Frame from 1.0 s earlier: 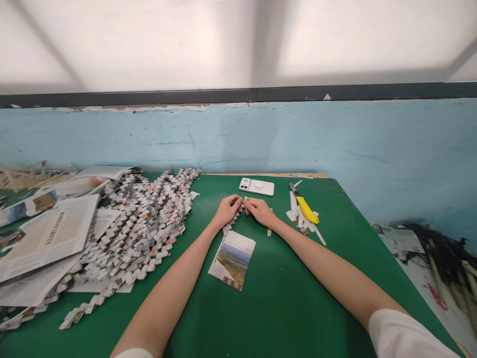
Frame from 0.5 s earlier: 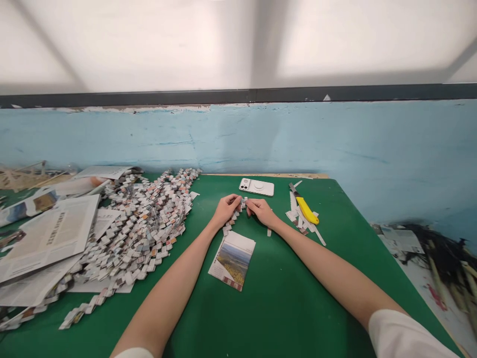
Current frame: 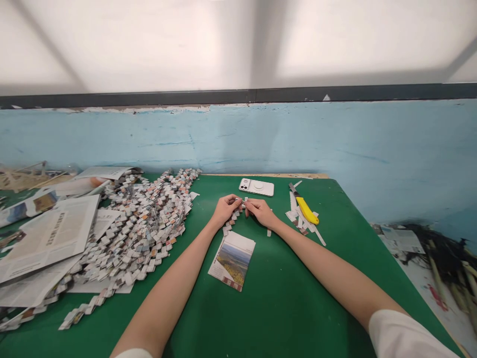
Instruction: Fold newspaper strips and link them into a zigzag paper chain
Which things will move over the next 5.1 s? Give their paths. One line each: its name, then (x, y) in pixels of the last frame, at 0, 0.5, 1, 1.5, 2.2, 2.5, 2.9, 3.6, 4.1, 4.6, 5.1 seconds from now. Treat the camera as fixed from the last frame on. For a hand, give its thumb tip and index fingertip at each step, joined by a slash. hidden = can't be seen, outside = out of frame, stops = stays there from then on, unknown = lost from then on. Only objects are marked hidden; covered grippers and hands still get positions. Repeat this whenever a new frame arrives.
narrow folded newspaper strip: (246, 204) (244, 203) (245, 203) (245, 202) (244, 200) (243, 195) (239, 193) (236, 192) (238, 192) (239, 194) (235, 190)
right hand: (245, 202)/(248, 217) (243, 203)/(244, 210) (245, 202)/(247, 212) (242, 203)/(247, 207) (248, 197)/(248, 199) (251, 196)/(251, 197) (250, 197)/(250, 197) (247, 200)/(247, 202) (244, 203)/(245, 206) (245, 204)/(247, 207) (242, 203)/(242, 206)

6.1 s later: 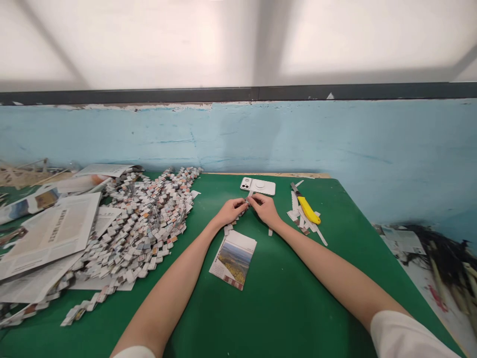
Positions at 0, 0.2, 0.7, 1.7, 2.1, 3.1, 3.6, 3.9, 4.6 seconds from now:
right hand: (250, 198)/(248, 203) (250, 197)/(246, 199) (250, 198)/(242, 194) (247, 200)/(243, 192) (250, 197)/(246, 197) (251, 197)/(251, 197) (249, 199)/(247, 199) stops

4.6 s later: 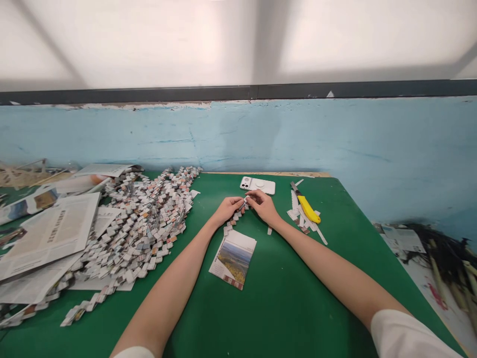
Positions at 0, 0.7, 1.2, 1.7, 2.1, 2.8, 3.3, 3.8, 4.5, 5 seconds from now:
left hand: (246, 200)/(246, 207) (247, 201)/(247, 207) (248, 201)/(248, 208) (247, 200)/(248, 206) (247, 200)/(248, 207) (245, 199)/(244, 197) (243, 199)/(244, 197) (242, 202)/(242, 195) (242, 205)/(245, 199) (244, 197)/(244, 204)
right hand: (248, 198)/(246, 196) (248, 198)/(246, 197) (248, 197)/(247, 201) (249, 195)/(249, 199) (248, 198)/(250, 202) (245, 202)/(245, 205) (246, 201)/(242, 201) (242, 203)/(244, 204) (242, 205)/(247, 214) (245, 202)/(249, 213)

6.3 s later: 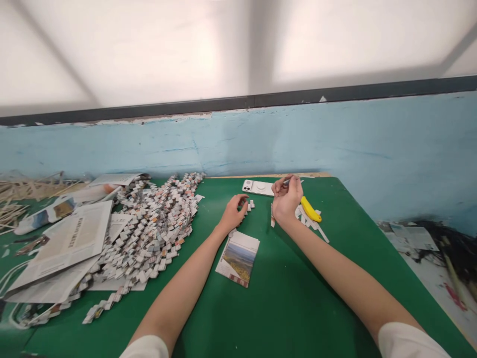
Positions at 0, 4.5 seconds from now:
left hand: (248, 203)/(250, 197) (238, 195)/(237, 192)

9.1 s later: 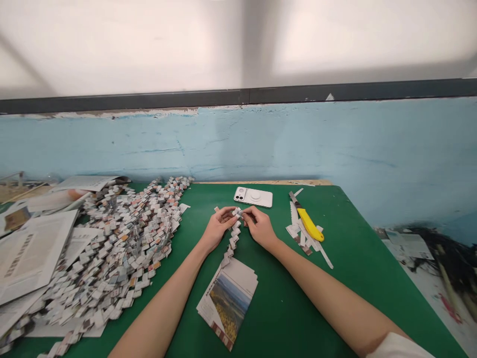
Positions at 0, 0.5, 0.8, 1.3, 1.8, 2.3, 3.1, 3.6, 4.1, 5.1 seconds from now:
short zigzag paper chain: (233, 236) (229, 238) (226, 239) (225, 238) (226, 238) (225, 236) (225, 234) (227, 236) (226, 237) (223, 233)
left hand: (238, 217)/(238, 209) (238, 217)/(239, 212) (237, 215)/(236, 214) (236, 214)/(234, 214) (235, 213)/(234, 212) (234, 211)/(232, 210) (231, 208)/(229, 207) (232, 211)/(231, 208) (234, 213)/(234, 210) (228, 208)/(227, 206)

